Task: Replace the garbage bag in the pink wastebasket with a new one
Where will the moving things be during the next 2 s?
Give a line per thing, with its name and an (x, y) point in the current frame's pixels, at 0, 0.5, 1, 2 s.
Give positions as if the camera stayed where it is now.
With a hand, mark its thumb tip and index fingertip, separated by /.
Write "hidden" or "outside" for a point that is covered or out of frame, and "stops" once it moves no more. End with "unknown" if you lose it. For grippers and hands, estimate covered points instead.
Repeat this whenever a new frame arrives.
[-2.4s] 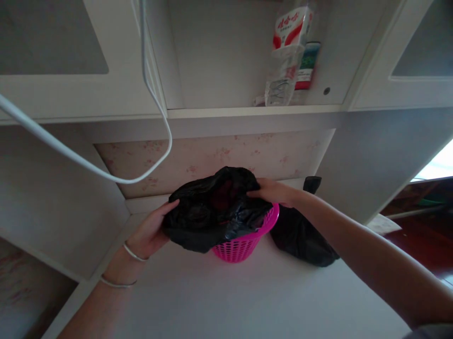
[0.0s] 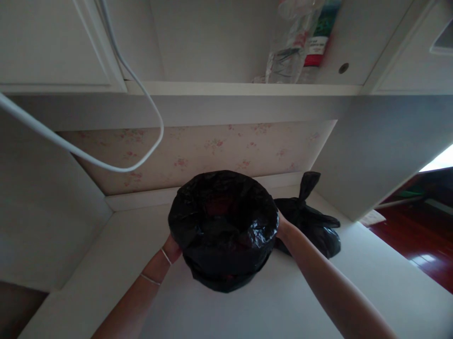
empty black garbage bag: (224, 231) (226, 253) (228, 261) (217, 292)
pink plastic wastebasket: (224, 235) (225, 251) (226, 259) (220, 287)
left hand: (187, 218)/(196, 216) (138, 258)/(144, 240) (180, 298)/(189, 299) unknown

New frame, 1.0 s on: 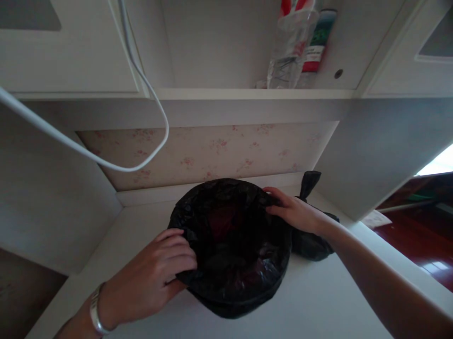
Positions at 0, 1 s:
empty black garbage bag: (231, 247) (221, 268)
pink plastic wastebasket: (229, 245) (224, 263)
right hand: (268, 207)/(261, 191) (282, 262)/(270, 243)

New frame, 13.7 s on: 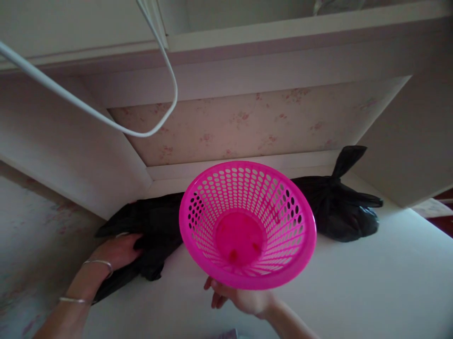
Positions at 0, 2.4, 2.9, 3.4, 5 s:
empty black garbage bag: hidden (126, 266) (132, 237) hidden (138, 235)
filled black garbage bag: (340, 207) (340, 207) (340, 207) (340, 207) (371, 181)

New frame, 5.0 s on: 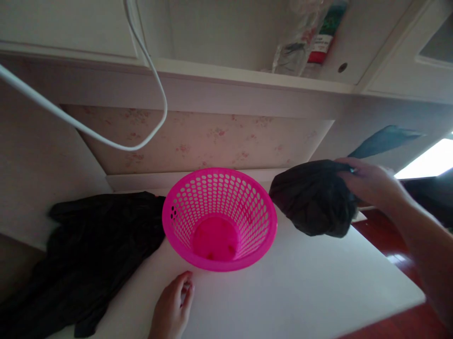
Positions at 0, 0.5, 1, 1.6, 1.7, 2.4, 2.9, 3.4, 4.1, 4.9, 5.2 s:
pink plastic wastebasket: (219, 219) (219, 219) (219, 219) (219, 219) (219, 219) (219, 219) (222, 222) (224, 222) (226, 225) stops
filled black garbage bag: (315, 196) (288, 191) (220, 177) (219, 213) (220, 212) (214, 211) (219, 197) (212, 220) (214, 220) (218, 223) (217, 219)
left hand: (192, 286)/(191, 277) (193, 284)/(192, 274) (192, 286)/(192, 276) (191, 285)/(193, 276) (190, 284)/(193, 277) (139, 244)/(143, 234) (171, 226)/(164, 213) (170, 221)/(165, 212) (217, 181)/(220, 185) (214, 199)/(216, 197) (207, 197)/(211, 202)

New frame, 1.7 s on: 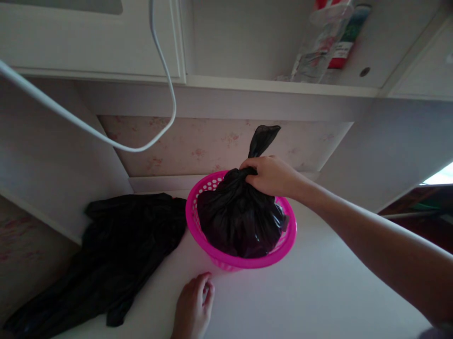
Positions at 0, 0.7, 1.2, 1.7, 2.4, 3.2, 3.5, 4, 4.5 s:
filled black garbage bag: (242, 213) (239, 212) (244, 199) (233, 221) (237, 221) (240, 224) (240, 220) (242, 217) (235, 216)
left hand: (209, 284)/(211, 278) (170, 240)/(169, 232) (197, 224)/(188, 213) (195, 220)/(189, 212) (238, 184)/(240, 188) (236, 201)/(237, 199) (230, 198)/(233, 203) (245, 191)/(242, 174) (163, 229)/(168, 244)
right hand: (249, 175)/(239, 172) (252, 173)/(237, 182) (265, 158)/(256, 166) (246, 187)/(235, 191) (254, 192)/(247, 154) (248, 190)/(244, 192) (261, 168)/(258, 170) (262, 173)/(255, 167) (305, 173)/(303, 165)

